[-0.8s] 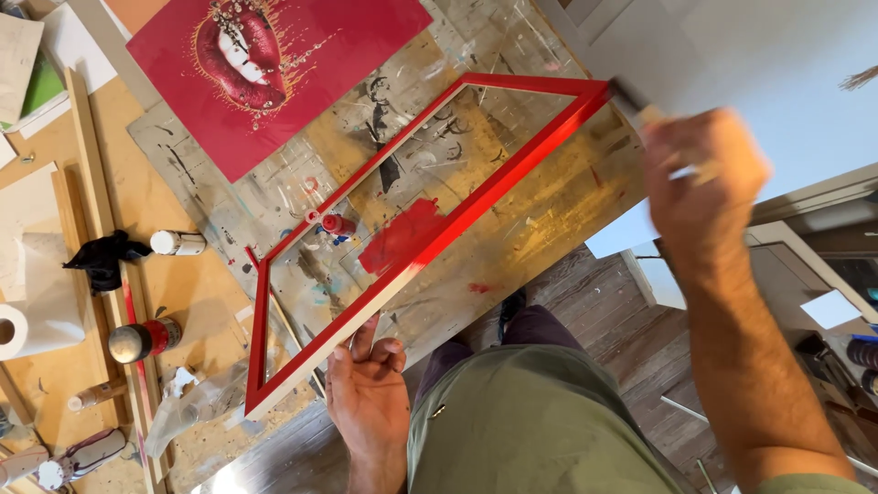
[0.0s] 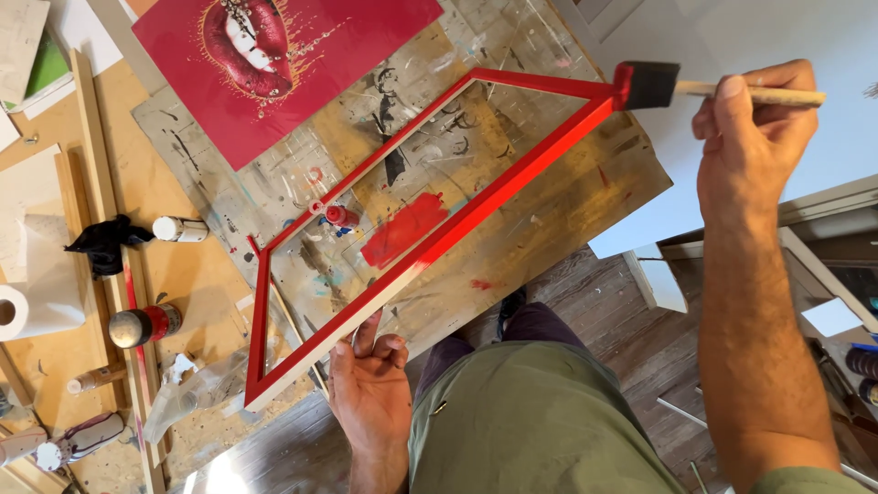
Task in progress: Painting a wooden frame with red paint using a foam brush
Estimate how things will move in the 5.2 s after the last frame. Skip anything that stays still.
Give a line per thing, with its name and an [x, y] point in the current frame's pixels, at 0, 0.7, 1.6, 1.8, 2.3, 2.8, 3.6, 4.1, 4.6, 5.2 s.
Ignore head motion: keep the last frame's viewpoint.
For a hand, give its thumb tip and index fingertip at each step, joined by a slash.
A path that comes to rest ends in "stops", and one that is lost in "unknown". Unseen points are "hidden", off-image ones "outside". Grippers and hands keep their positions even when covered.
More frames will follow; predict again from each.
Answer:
red wooden frame: [407, 229] [415, 220] [396, 215] [390, 221] [390, 230] [389, 225] [381, 223] [397, 218] [377, 240] [384, 237]
black foam brush with wooden handle: [713, 91] [689, 128] [455, 326] [403, 387] [385, 399] [456, 318] [434, 356] [417, 344] [432, 336] [383, 374]
left hand: [338, 347]/[352, 317] [347, 345]/[367, 337] [383, 355]/[370, 330] [372, 359]/[384, 311] [384, 355]/[390, 300] [392, 356]/[396, 293] [393, 348]/[402, 292] [399, 342]/[427, 321] [401, 349]/[400, 346] [398, 343]/[413, 297]
right hand: [743, 75]/[758, 92] [688, 130]/[703, 142] [448, 339]/[450, 348] [401, 388]/[406, 383] [386, 389]/[394, 394] [439, 322]/[464, 334] [415, 351]/[458, 382] [424, 336]/[431, 346] [433, 337]/[435, 351] [377, 375]/[386, 376]

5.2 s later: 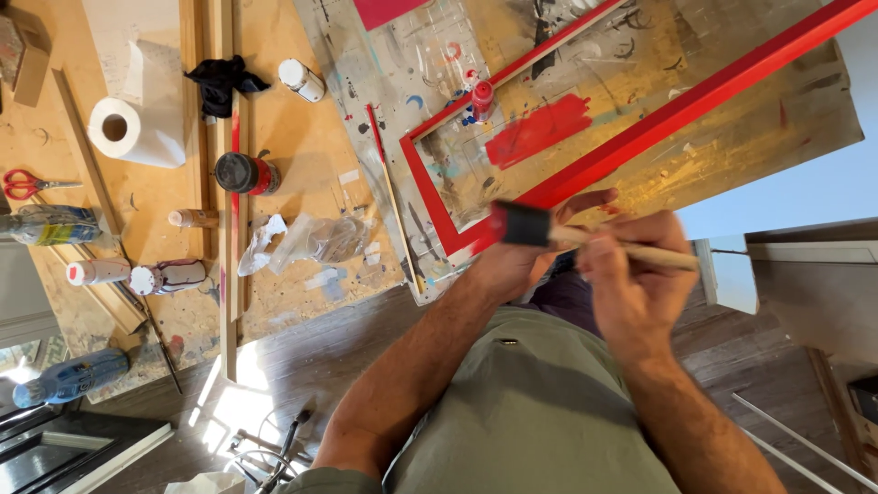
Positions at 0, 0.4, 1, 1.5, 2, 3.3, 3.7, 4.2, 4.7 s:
red wooden frame: [597, 99] [596, 100] [596, 100] [600, 103] [600, 108] [617, 105] [642, 98] [671, 105] [664, 124]
black foam brush with wooden handle: [587, 242] [537, 268] [510, 278] [542, 269] [575, 263] [781, 171] [643, 295] outside outside
left hand: [579, 225]/[599, 181] [576, 257]/[596, 200] [581, 257]/[599, 172] [578, 249]/[597, 167] [575, 254]/[598, 186] [580, 253]/[588, 199] [582, 262]/[581, 193] [616, 282]/[600, 214] [629, 295]/[608, 236]
right hand: [583, 240]/[585, 246] [550, 261]/[562, 259] [525, 276]/[538, 272] [547, 273]/[560, 268] [562, 274]/[570, 263] [766, 198]/[778, 177] [671, 289]/[652, 286] outside/[868, 154] outside

